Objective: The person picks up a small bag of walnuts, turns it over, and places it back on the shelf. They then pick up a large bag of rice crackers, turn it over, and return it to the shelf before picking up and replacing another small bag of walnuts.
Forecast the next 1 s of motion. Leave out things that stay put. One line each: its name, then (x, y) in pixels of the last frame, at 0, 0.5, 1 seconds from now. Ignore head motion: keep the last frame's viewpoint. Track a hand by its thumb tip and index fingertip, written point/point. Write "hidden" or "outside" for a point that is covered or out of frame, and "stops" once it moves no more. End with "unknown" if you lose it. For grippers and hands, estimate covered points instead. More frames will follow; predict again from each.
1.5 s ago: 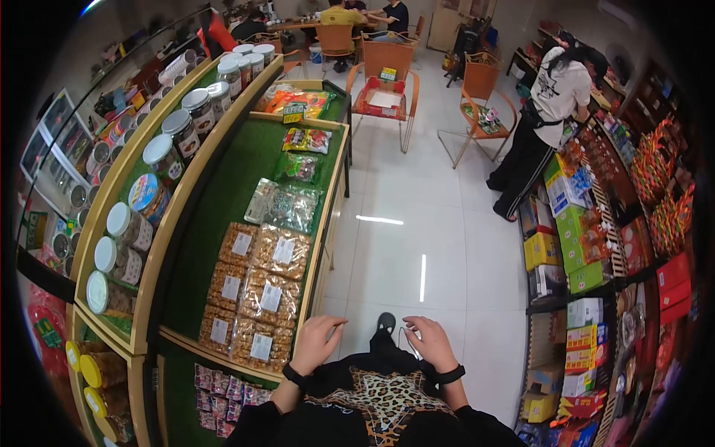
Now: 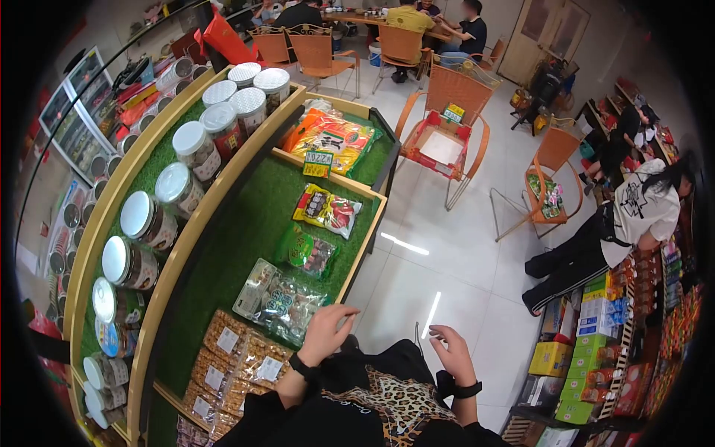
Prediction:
left hand: (352, 318)/(356, 313) (392, 224)/(392, 217) (403, 177)/(398, 171)
right hand: (433, 340)/(434, 326) (464, 242)/(467, 221) (468, 191)/(467, 174)

